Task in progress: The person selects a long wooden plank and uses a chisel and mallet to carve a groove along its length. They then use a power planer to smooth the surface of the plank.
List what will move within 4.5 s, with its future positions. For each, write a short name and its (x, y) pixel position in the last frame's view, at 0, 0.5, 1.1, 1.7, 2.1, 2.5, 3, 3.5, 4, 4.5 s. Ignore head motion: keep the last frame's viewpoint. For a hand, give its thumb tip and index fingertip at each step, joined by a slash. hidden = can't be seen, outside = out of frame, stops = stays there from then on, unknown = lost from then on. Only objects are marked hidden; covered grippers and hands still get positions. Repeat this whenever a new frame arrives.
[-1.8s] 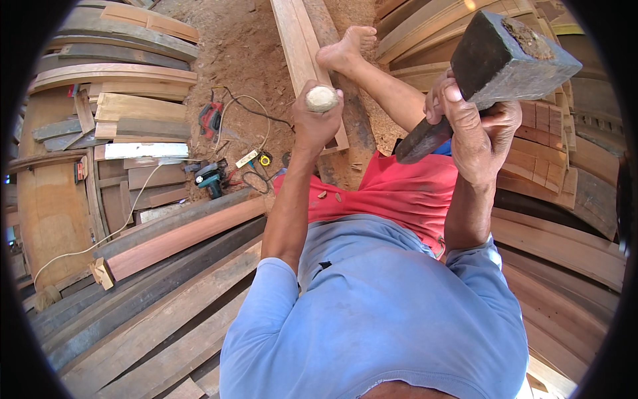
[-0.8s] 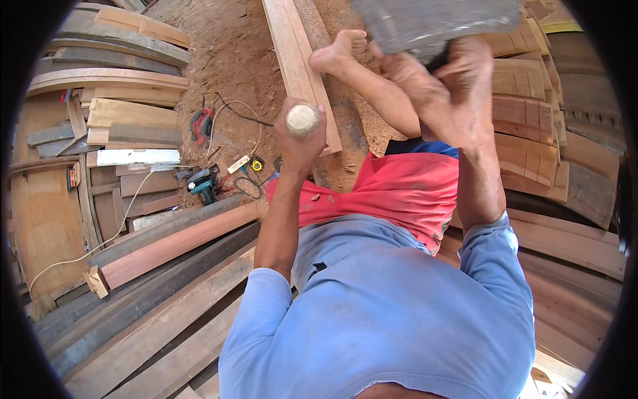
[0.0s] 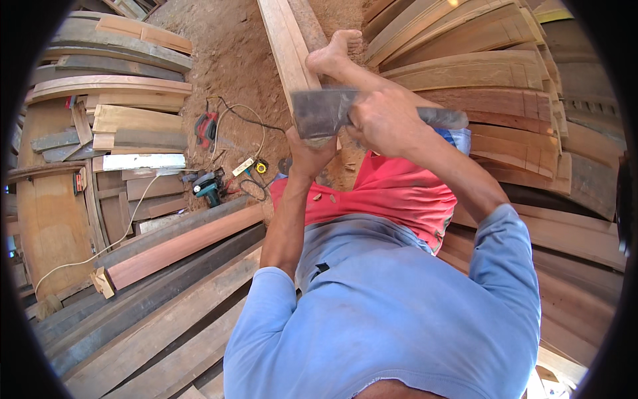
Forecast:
dark metal-headed mallet: (344, 113) (336, 103) (417, 45) (384, 69) (377, 17) (348, 78) (434, 57) (333, 100) (334, 108) (379, 63)
black-handled chisel: (316, 141) (318, 128) (302, 120) (319, 136) (312, 124) (305, 137) (295, 122) (305, 135) (297, 134) (292, 120)
left hand: (334, 120)/(325, 117) (333, 118)/(323, 120) (322, 110)/(311, 115) (335, 127)/(324, 122) (332, 117)/(321, 119) (322, 126)/(313, 130) (313, 109)/(304, 116) (325, 124)/(314, 122) (318, 124)/(311, 123) (310, 108)/(299, 114)
right hand: (349, 108)/(347, 97) (347, 104)/(348, 96) (381, 74)/(372, 57) (355, 122)/(355, 106) (339, 63)/(363, 41) (357, 115)/(355, 95) (384, 84)/(386, 72) (344, 120)/(354, 112) (348, 133)/(348, 121) (360, 106)/(355, 90)

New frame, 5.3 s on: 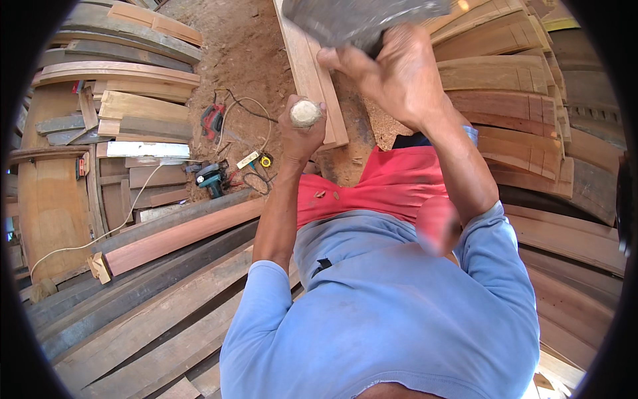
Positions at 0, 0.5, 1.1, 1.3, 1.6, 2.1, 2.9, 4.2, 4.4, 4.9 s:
dark metal-headed mallet: (364, 20) (359, 3) (374, 35) (392, 40) (391, 37) (328, 33) (338, 94) (384, 29) (403, 86) (439, 131)
black-handled chisel: (304, 114) (302, 108) (298, 100) (302, 107) (303, 112) (300, 110) (311, 122) (319, 129) (347, 140) (434, 146)
left hand: (324, 105)/(312, 106) (321, 98)/(310, 103) (320, 88)/(308, 94) (320, 94)/(310, 100) (319, 100)/(309, 106) (319, 102)/(309, 102) (331, 113)/(319, 107) (338, 117)/(328, 122) (368, 118)/(358, 121) (335, 128)/(302, 110)
right hand: (342, 66)/(365, 73) (331, 22)/(347, 21) (363, 74)/(367, 61) (371, 76)/(372, 59) (369, 77)/(371, 60) (328, 71)/(360, 77) (356, 117)/(360, 101) (360, 78)/(366, 68) (374, 103)/(378, 103) (430, 117)/(425, 118)

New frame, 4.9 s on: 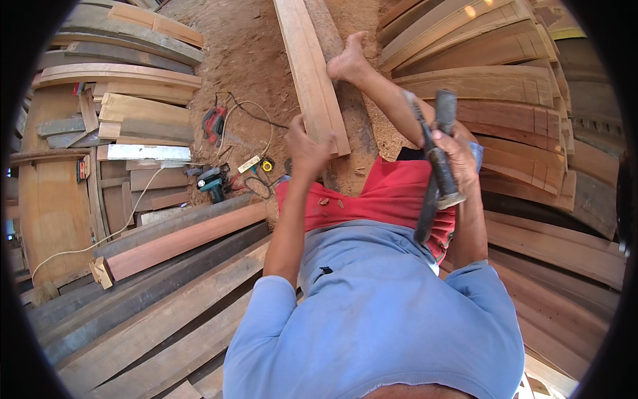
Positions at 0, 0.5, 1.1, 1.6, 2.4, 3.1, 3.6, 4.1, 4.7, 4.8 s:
dark metal-headed mallet: (442, 145) (461, 164) (457, 164) (459, 164) (458, 160) (455, 167) stops
black-handled chisel: (437, 160) (467, 155) (465, 154) (467, 154) (466, 152) (461, 153) (462, 156) (458, 149) (458, 154) (459, 154)
long pale wooden plank: (306, 60) (305, 49) (319, 54) (326, 58) (327, 60) (328, 52) (316, 61) (297, 38) stops
left hand: (337, 139)/(303, 120) (320, 138)/(293, 125) (341, 156)/(312, 118) (321, 164)/(298, 145) (332, 183)/(311, 144) (334, 153)/(311, 135) (316, 158)/(302, 144) (312, 155)/(294, 143) (324, 163)/(300, 146) (326, 175)/(300, 144)
right hand: (433, 131)/(428, 130) (474, 129)/(465, 134) (472, 129)/(462, 130) (474, 129)/(463, 132) (471, 126)/(461, 131) (466, 128)/(458, 129) stops

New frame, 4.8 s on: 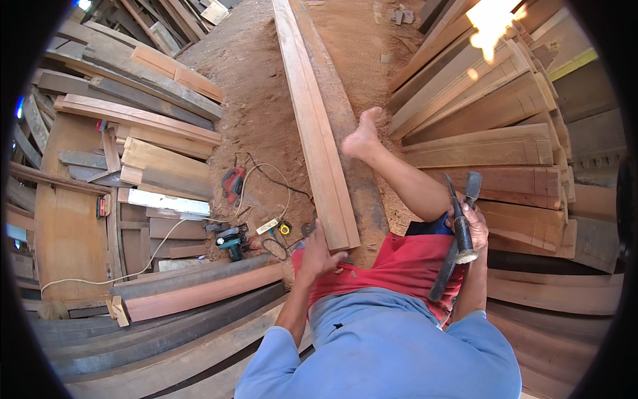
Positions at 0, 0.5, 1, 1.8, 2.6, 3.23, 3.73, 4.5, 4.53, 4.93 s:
dark metal-headed mallet: (456, 239) (457, 243) (435, 244) (304, 287) (280, 302) (411, 198) (417, 222) hidden hidden hidden
black-handled chisel: (462, 226) (462, 225) (428, 255) (328, 301) (295, 289) (414, 225) hidden hidden hidden hidden
long pale wooden plank: (313, 125) (324, 126) (320, 112) stops
left hand: (340, 248)/(316, 220) (346, 224)/(324, 193) (353, 258)/(348, 239) (307, 279)/(316, 278) (263, 293)/(265, 287) (316, 259)/(313, 242) (320, 302)/(306, 293) (287, 261)/(282, 257) (285, 260)/(280, 256) (303, 280)/(301, 279)
right hand: (466, 204)/(460, 202) (465, 204)/(459, 205) (425, 233)/(426, 231) (326, 304)/(322, 283) (297, 300)/(293, 277) (409, 213)/(412, 206) (413, 210)/(418, 205) (338, 156)/(344, 131) (337, 155)/(343, 131) (344, 161)/(347, 134)

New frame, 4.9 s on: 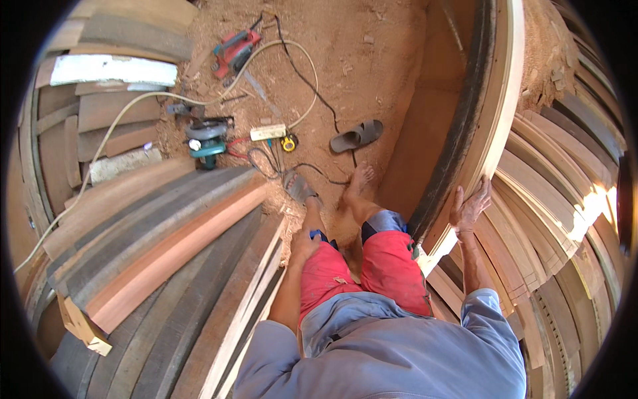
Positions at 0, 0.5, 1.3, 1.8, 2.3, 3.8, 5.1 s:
red power planer: (234, 53) (234, 53) (234, 53) (234, 53) (234, 53) (234, 53) outside
left hand: (316, 236)/(309, 228) (309, 226)/(300, 221) (337, 113)/(319, 102) (337, 95)/(318, 94) (294, 40)/(294, 49) (278, 35)/(273, 52) (288, 3)/(282, 10)
right hand: (461, 188)/(487, 176) (454, 186)/(482, 173) (452, 182)/(469, 171) (412, 127)/(401, 120) (417, 25)/(424, 42) outside outside

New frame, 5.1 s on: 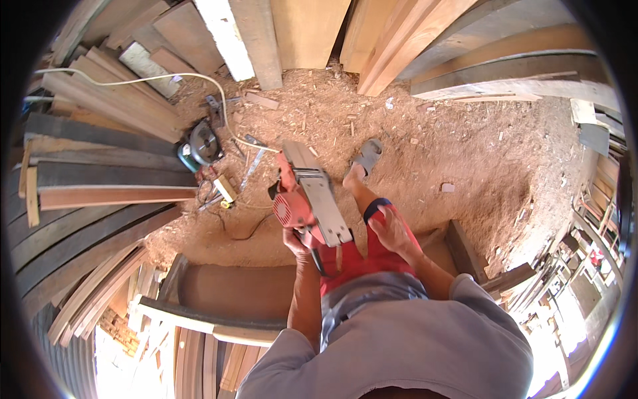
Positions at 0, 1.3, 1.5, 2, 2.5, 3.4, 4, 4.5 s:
long pale wooden plank: (249, 336) (249, 336) (249, 336) (249, 336) (249, 336) (274, 350) (299, 330) (319, 330)
red power planer: (307, 199) (261, 254) (269, 260) (244, 245) (223, 316) (186, 337) (160, 318) (199, 349)
left hand: (299, 222)/(296, 215) (239, 257)/(239, 237) (237, 269)/(246, 252) (223, 277)/(231, 264) (210, 335)/(215, 333) (233, 336)/(236, 340) (252, 312)/(261, 322) (239, 312)/(244, 323)
right hand: (371, 227)/(381, 208) (263, 272)/(265, 244) (264, 276)/(254, 251) (243, 258)/(235, 252) (225, 343)/(214, 325) (180, 348)/(180, 342) (160, 331)/(162, 323) (196, 354)/(193, 351)

